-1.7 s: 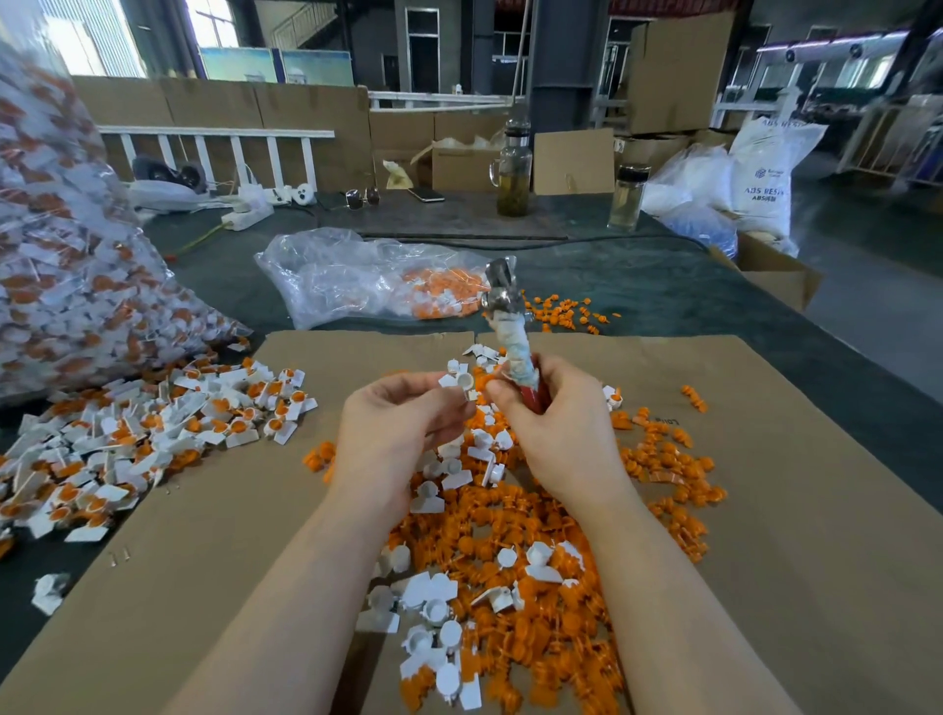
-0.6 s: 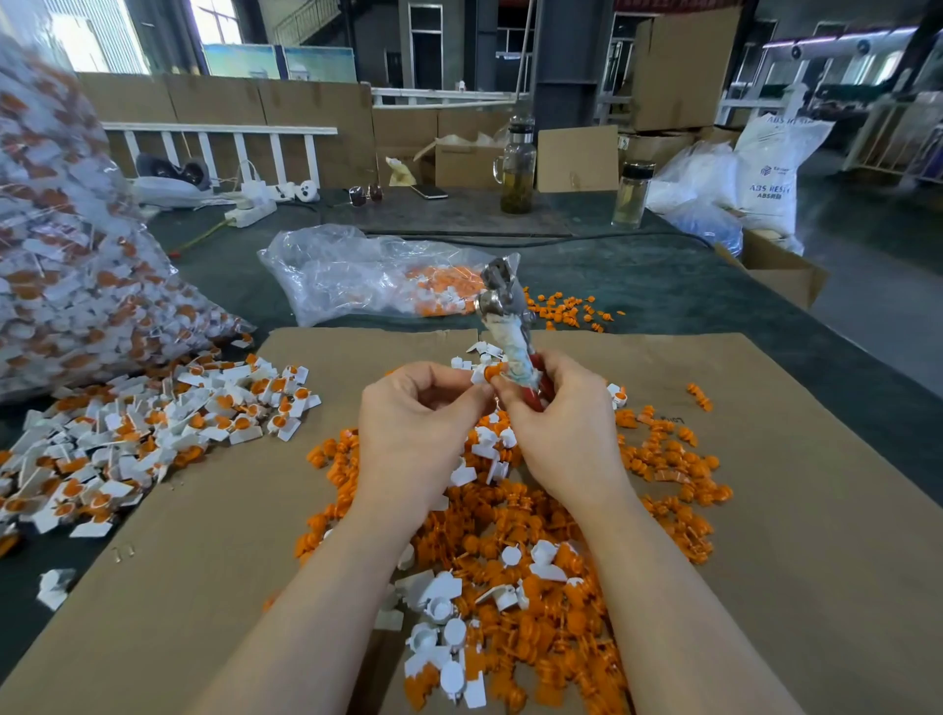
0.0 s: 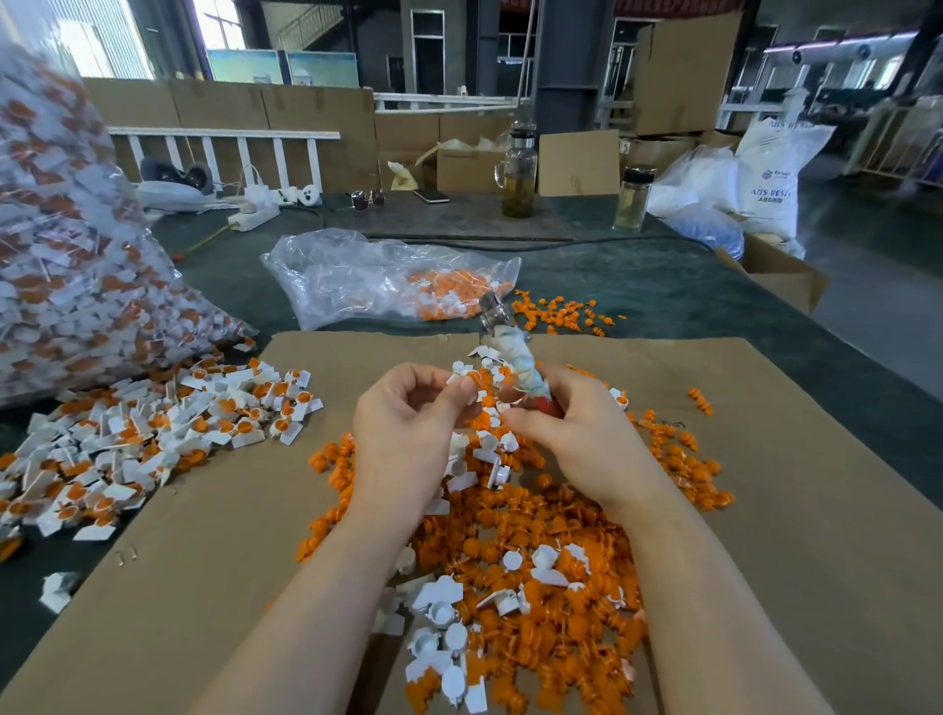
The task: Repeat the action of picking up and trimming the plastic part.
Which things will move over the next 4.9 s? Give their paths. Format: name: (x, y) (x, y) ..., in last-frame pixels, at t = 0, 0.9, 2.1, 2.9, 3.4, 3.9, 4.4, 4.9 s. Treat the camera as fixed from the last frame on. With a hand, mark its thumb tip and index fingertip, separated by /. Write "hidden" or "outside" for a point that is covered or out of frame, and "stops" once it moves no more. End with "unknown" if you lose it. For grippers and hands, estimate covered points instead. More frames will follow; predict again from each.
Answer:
metal pliers with taped red handles: (514, 349) (498, 345) (487, 393) (539, 381) (518, 407) (507, 404) (530, 345) (526, 331)
white plastic cap with tab: (461, 380) (478, 390) (432, 362) hidden hidden hidden hidden hidden
white plastic cap with tab: hidden hidden hidden (420, 439) (420, 439) (418, 437) (430, 392) (476, 385)
small orange plastic insert: (470, 379) (487, 390) (441, 361) hidden hidden hidden hidden hidden
small orange plastic insert: hidden hidden hidden hidden hidden hidden (522, 389) (501, 376)
left hand: (467, 378)/(462, 384) (480, 387)/(471, 397) (432, 364)/(437, 369) (204, 412)/(210, 393) (373, 372)/(366, 367) (408, 437)/(446, 423) (429, 388)/(430, 395) (479, 389)/(481, 395)
right hand: (502, 408)/(499, 394) (488, 392)/(494, 380) (495, 442)/(482, 434) (544, 416)/(563, 432) (520, 440)/(543, 432) (522, 437)/(528, 432) (515, 389)/(519, 386) (498, 377)/(511, 368)

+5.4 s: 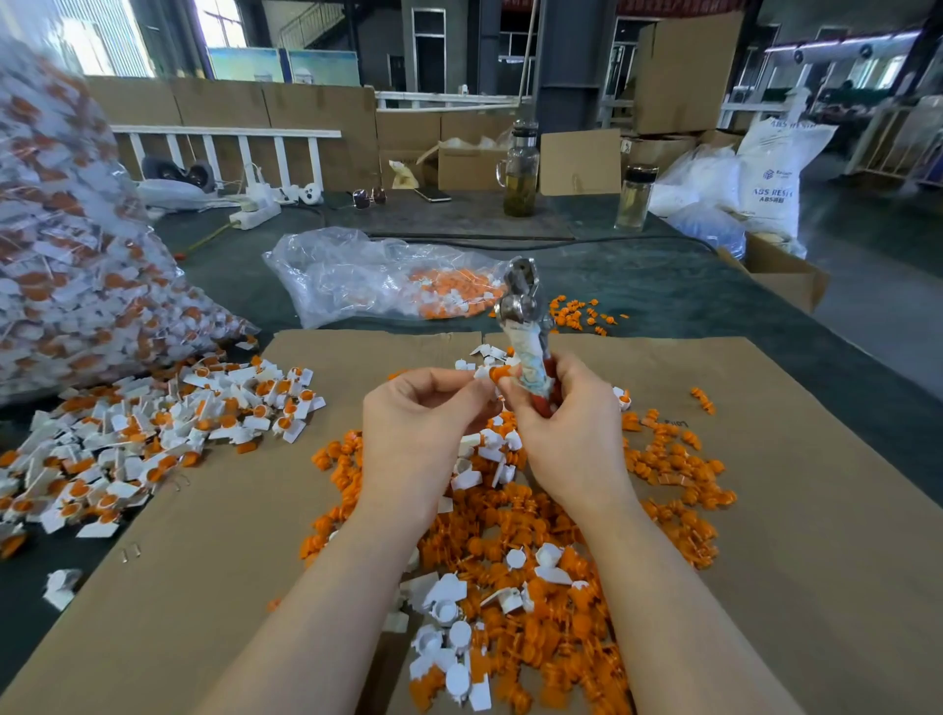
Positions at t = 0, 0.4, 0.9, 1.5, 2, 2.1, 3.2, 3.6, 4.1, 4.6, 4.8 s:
metal pliers with taped red handles: (528, 330) (516, 333) (511, 346) (493, 391) (488, 391) (488, 391) (537, 393) (524, 435) (532, 407) (540, 369) (535, 350)
white plastic cap with tab: (483, 374) (484, 380) (465, 378) (436, 359) (431, 360) (430, 360) hidden hidden hidden hidden hidden
white plastic cap with tab: hidden hidden hidden hidden hidden hidden hidden hidden (459, 437) (461, 414) (463, 393)
small orange plastic insert: (500, 373) (498, 375) (476, 378) (446, 358) (441, 358) (441, 358) hidden hidden hidden hidden hidden
left hand: (488, 383)/(488, 381) (486, 384)/(484, 385) (469, 377)/(464, 385) (439, 362)/(439, 364) (433, 362)/(439, 365) (432, 361)/(438, 362) (196, 397)/(221, 394) (380, 368)/(378, 359) (474, 432)/(482, 422) (449, 406)/(466, 393) (468, 408)/(469, 382)
right hand: (498, 379)/(516, 366) (497, 382)/(510, 374) (497, 399)/(494, 386) (488, 453)/(485, 425) (502, 449)/(480, 448) (501, 442)/(479, 446) (543, 438)/(551, 444) (531, 470)/(544, 462) (526, 443)/(551, 433) (525, 417)/(540, 393) (521, 403)/(529, 391)

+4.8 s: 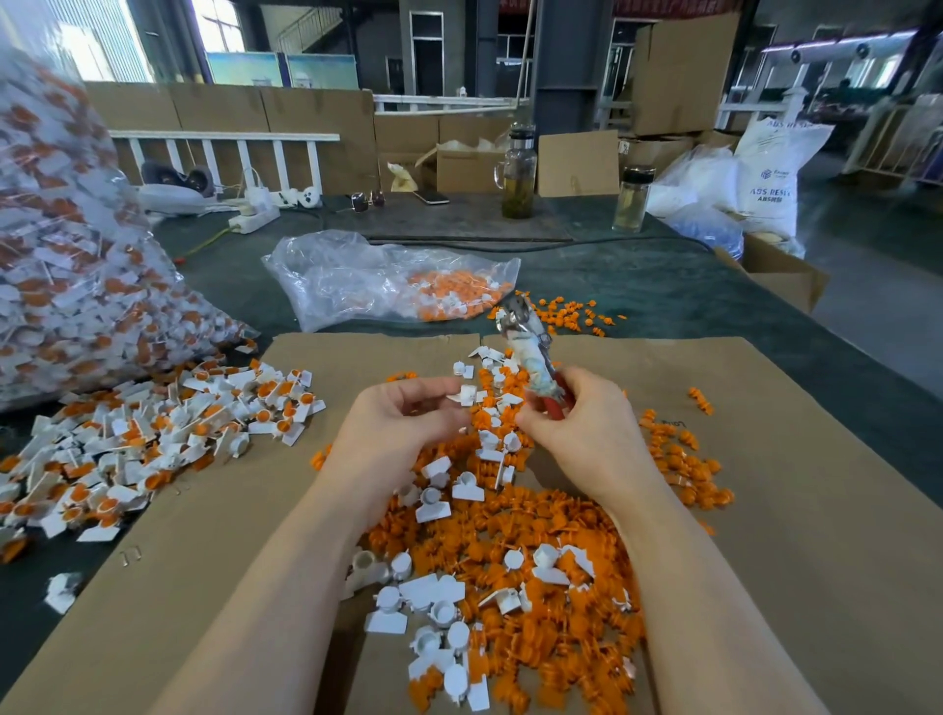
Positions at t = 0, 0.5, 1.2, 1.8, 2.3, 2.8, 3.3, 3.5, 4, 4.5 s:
metal pliers with taped red handles: (532, 352) (517, 341) (521, 339) (522, 342) (533, 335) (534, 333) (525, 339) (517, 355) (492, 394) (486, 395)
white plastic cap with tab: (461, 395) (457, 382) (488, 401) (493, 406) (479, 387) (478, 382) (464, 377) (450, 371) (433, 361) (429, 360)
small orange plastic insert: hidden hidden hidden hidden (496, 389) (492, 384) (477, 378) (462, 374) (446, 361) (440, 359)
left hand: (466, 410)/(466, 385) (467, 385)/(458, 377) (488, 401)/(498, 391) (489, 411)/(507, 397) (483, 390)/(479, 380) (486, 387)/(479, 377) (474, 383)/(470, 377) (459, 376)/(455, 368) (439, 366)/(436, 360) (438, 367)/(433, 360)
right hand: (519, 405)/(527, 393) (496, 396)/(507, 376) (505, 397)/(513, 382) (507, 403)/(511, 387) (496, 388)/(508, 372) (496, 384)/(508, 376) (496, 385)/(499, 374) (501, 407)/(499, 386) (489, 449)/(479, 424) (484, 451)/(472, 445)

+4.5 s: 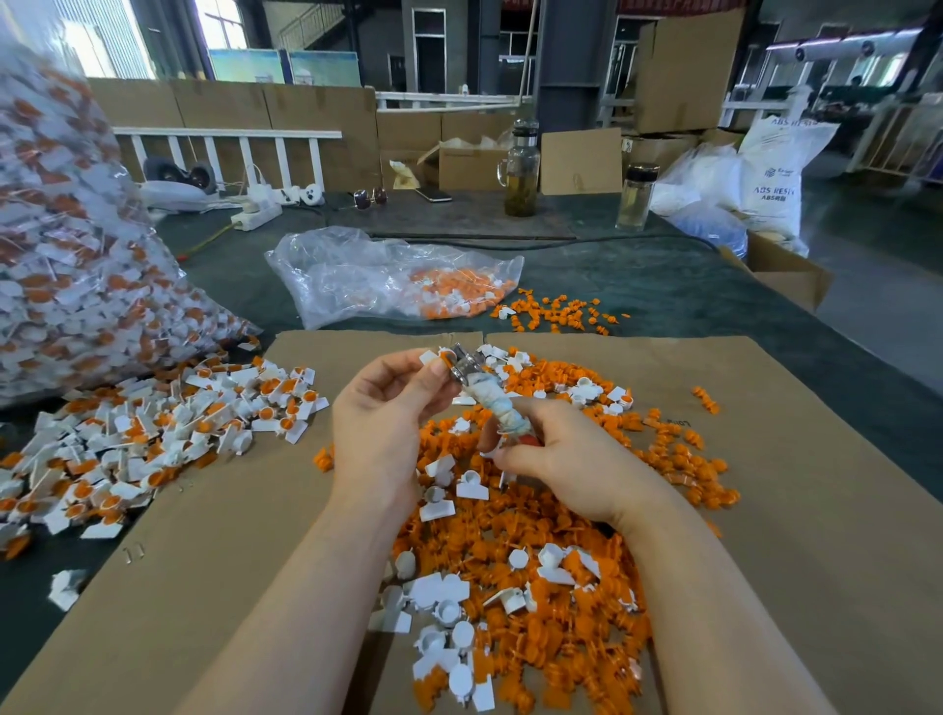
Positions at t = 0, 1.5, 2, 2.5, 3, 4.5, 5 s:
metal pliers with taped red handles: (491, 394) (532, 383) (504, 417) (510, 399) (526, 365) (505, 351) (522, 343)
white plastic cap with tab: (441, 466) (441, 466) (441, 466) (442, 466) (452, 414) (471, 381) (482, 379)
left hand: (442, 365)/(437, 358) (217, 394)/(225, 379) (440, 420)/(436, 412) (456, 462)/(448, 455) (442, 408)/(455, 403) (474, 389)/(474, 391) (486, 382)/(484, 378)
right hand: (488, 450)/(476, 444) (549, 412)/(550, 408) (505, 445)/(524, 435) (504, 434)/(524, 407) (510, 402)/(520, 392) (485, 384)/(498, 384) (496, 373)/(502, 378)

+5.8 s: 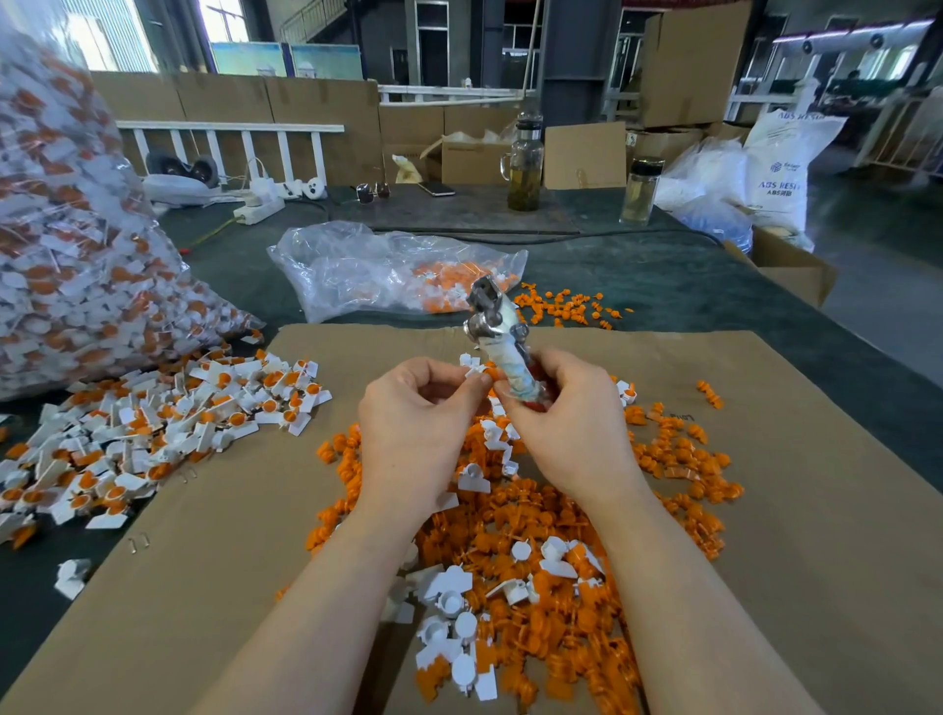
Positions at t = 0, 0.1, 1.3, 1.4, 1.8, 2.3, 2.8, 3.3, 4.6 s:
metal pliers with taped red handles: (505, 343) (501, 344) (500, 386) (500, 386) (505, 369) (515, 343) (513, 364) (501, 383) (551, 382)
white plastic cap with tab: (480, 374) (481, 373) (445, 357) (444, 356) (445, 359) (484, 380) (448, 354) (442, 353) hidden
small orange plastic insert: (492, 373) (492, 373) (457, 353) (456, 354) (457, 357) (457, 356) (458, 354) (455, 352) hidden
left hand: (484, 370)/(476, 378) (484, 370)/(477, 378) (451, 358)/(451, 361) (450, 357)/(450, 359) (449, 359)/(448, 363) (487, 372)/(479, 381) (448, 357)/(448, 360) (446, 354)/(447, 356) (209, 388)/(216, 374)
right hand: (491, 381)/(497, 364) (492, 383)/(497, 365) (491, 429)/(487, 422) (491, 430)/(486, 427) (487, 407)/(490, 408) (490, 377)/(499, 376) (489, 405)/(495, 403) (479, 427)/(485, 419) (548, 414)/(564, 410)

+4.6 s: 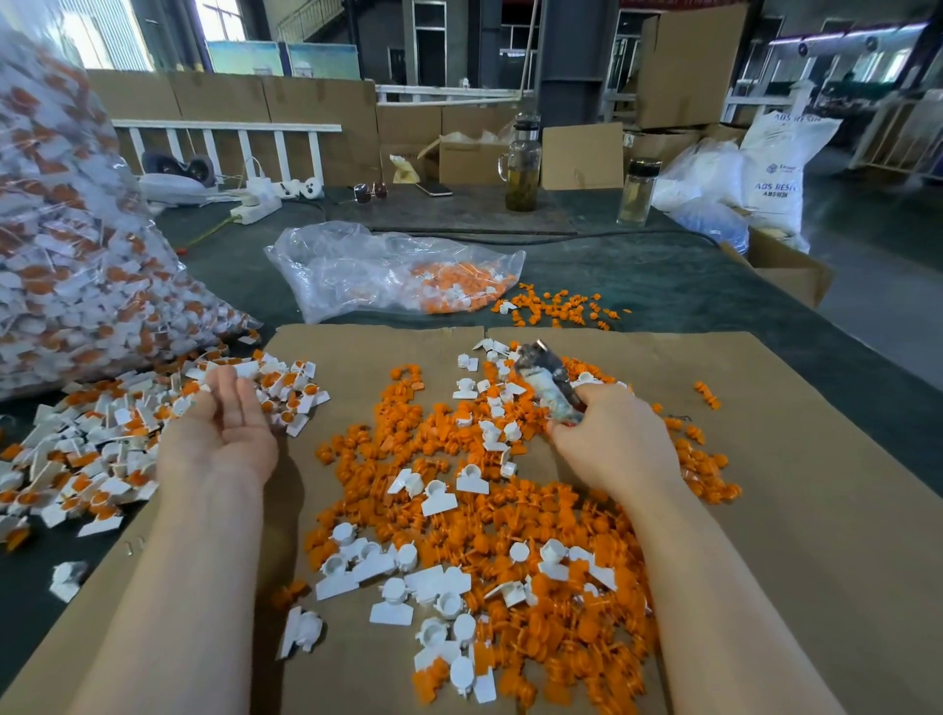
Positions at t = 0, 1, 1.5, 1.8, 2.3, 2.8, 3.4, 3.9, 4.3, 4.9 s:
metal pliers with taped red handles: (550, 383) (520, 391) (543, 345) (539, 337) (532, 340) (534, 339) (533, 340) (530, 343) (525, 343) (514, 348)
white plastic cap with tab: (471, 481) (463, 467) (439, 376) (459, 385) (486, 391) (469, 388) (471, 371) (479, 372) (489, 380) (483, 380)
left hand: (206, 389)/(213, 375) (493, 473)/(460, 463) (444, 378)/(438, 359) (464, 381)/(452, 369) (490, 388)/(492, 373) (472, 408)/(483, 371) (475, 378)/(467, 383) (482, 377)/(475, 375) (496, 379)/(491, 374) (492, 377)/(482, 382)
right hand: (547, 415)/(563, 411) (518, 424)/(542, 417) (524, 384)/(533, 373) (512, 378)/(514, 367) (503, 384)/(506, 365) (501, 377)/(513, 367) (500, 376)/(511, 368) (502, 378)/(512, 374) (502, 379)/(516, 380) (501, 393)/(503, 386)

